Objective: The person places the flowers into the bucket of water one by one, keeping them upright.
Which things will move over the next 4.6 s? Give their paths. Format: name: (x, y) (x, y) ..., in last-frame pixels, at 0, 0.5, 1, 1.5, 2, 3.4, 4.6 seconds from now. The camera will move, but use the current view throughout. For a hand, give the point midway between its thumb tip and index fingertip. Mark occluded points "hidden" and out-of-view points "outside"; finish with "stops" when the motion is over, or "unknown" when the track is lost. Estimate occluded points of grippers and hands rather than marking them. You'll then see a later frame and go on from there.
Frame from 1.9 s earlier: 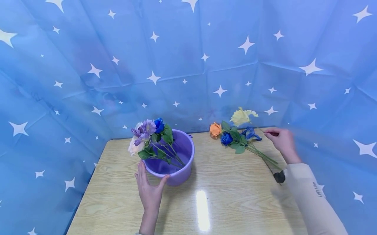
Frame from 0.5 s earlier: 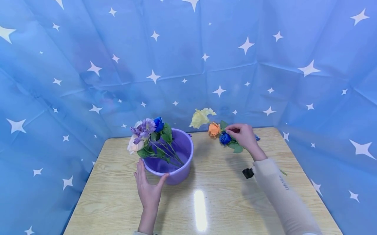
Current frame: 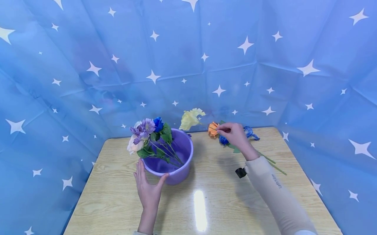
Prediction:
pale yellow flower: (190, 119) (176, 118) (158, 116) (131, 109) (115, 112) (136, 122) (137, 121)
right hand: (221, 130) (208, 129) (191, 125) (170, 119) (156, 121) (165, 136) (165, 136)

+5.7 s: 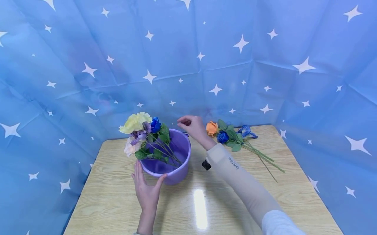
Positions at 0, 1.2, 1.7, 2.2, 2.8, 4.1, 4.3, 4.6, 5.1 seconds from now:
right hand: (181, 124) (216, 113) (232, 112) (241, 116) (248, 125) (255, 143) (254, 144) (253, 144) (255, 141)

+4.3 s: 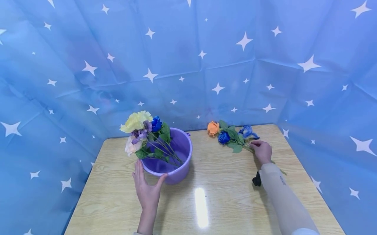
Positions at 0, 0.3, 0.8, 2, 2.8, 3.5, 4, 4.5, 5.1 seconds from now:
blue iris: (248, 132) (247, 133) (249, 131) (244, 108) (227, 105) (210, 99) (197, 93) (177, 88) (161, 91)
right hand: (256, 143) (255, 144) (257, 141) (256, 119) (239, 117) (222, 112) (208, 107) (188, 104) (170, 107)

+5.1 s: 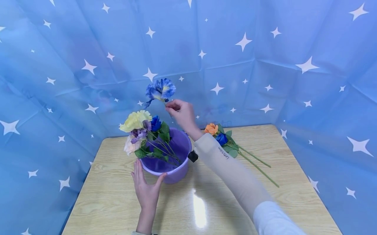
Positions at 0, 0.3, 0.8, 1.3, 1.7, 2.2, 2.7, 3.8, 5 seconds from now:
blue iris: (161, 90) (156, 93) (154, 105) (157, 116) (166, 117) (169, 117) stops
right hand: (169, 107) (166, 109) (164, 119) (167, 130) (169, 131) (176, 135) (188, 131) (234, 135) (242, 152)

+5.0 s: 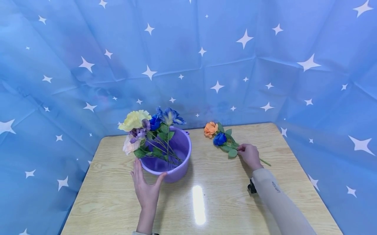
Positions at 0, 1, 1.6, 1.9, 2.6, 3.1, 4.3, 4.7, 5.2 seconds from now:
blue rose: (220, 139) (218, 137) (209, 112) (197, 101) (162, 71) (147, 69) (148, 105) (151, 108) (152, 109)
right hand: (242, 151) (243, 154) (233, 133) (222, 124) (190, 100) (167, 103) (169, 131) stops

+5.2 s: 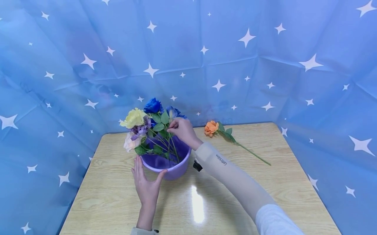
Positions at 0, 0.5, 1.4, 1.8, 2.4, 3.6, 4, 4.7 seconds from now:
orange rose: (211, 129) (211, 129) (211, 129) (211, 129) (211, 129) (211, 131) (211, 132) (208, 121)
right hand: (172, 129) (177, 128) (193, 125) (207, 122) (233, 126) (241, 146) (243, 149) (239, 144)

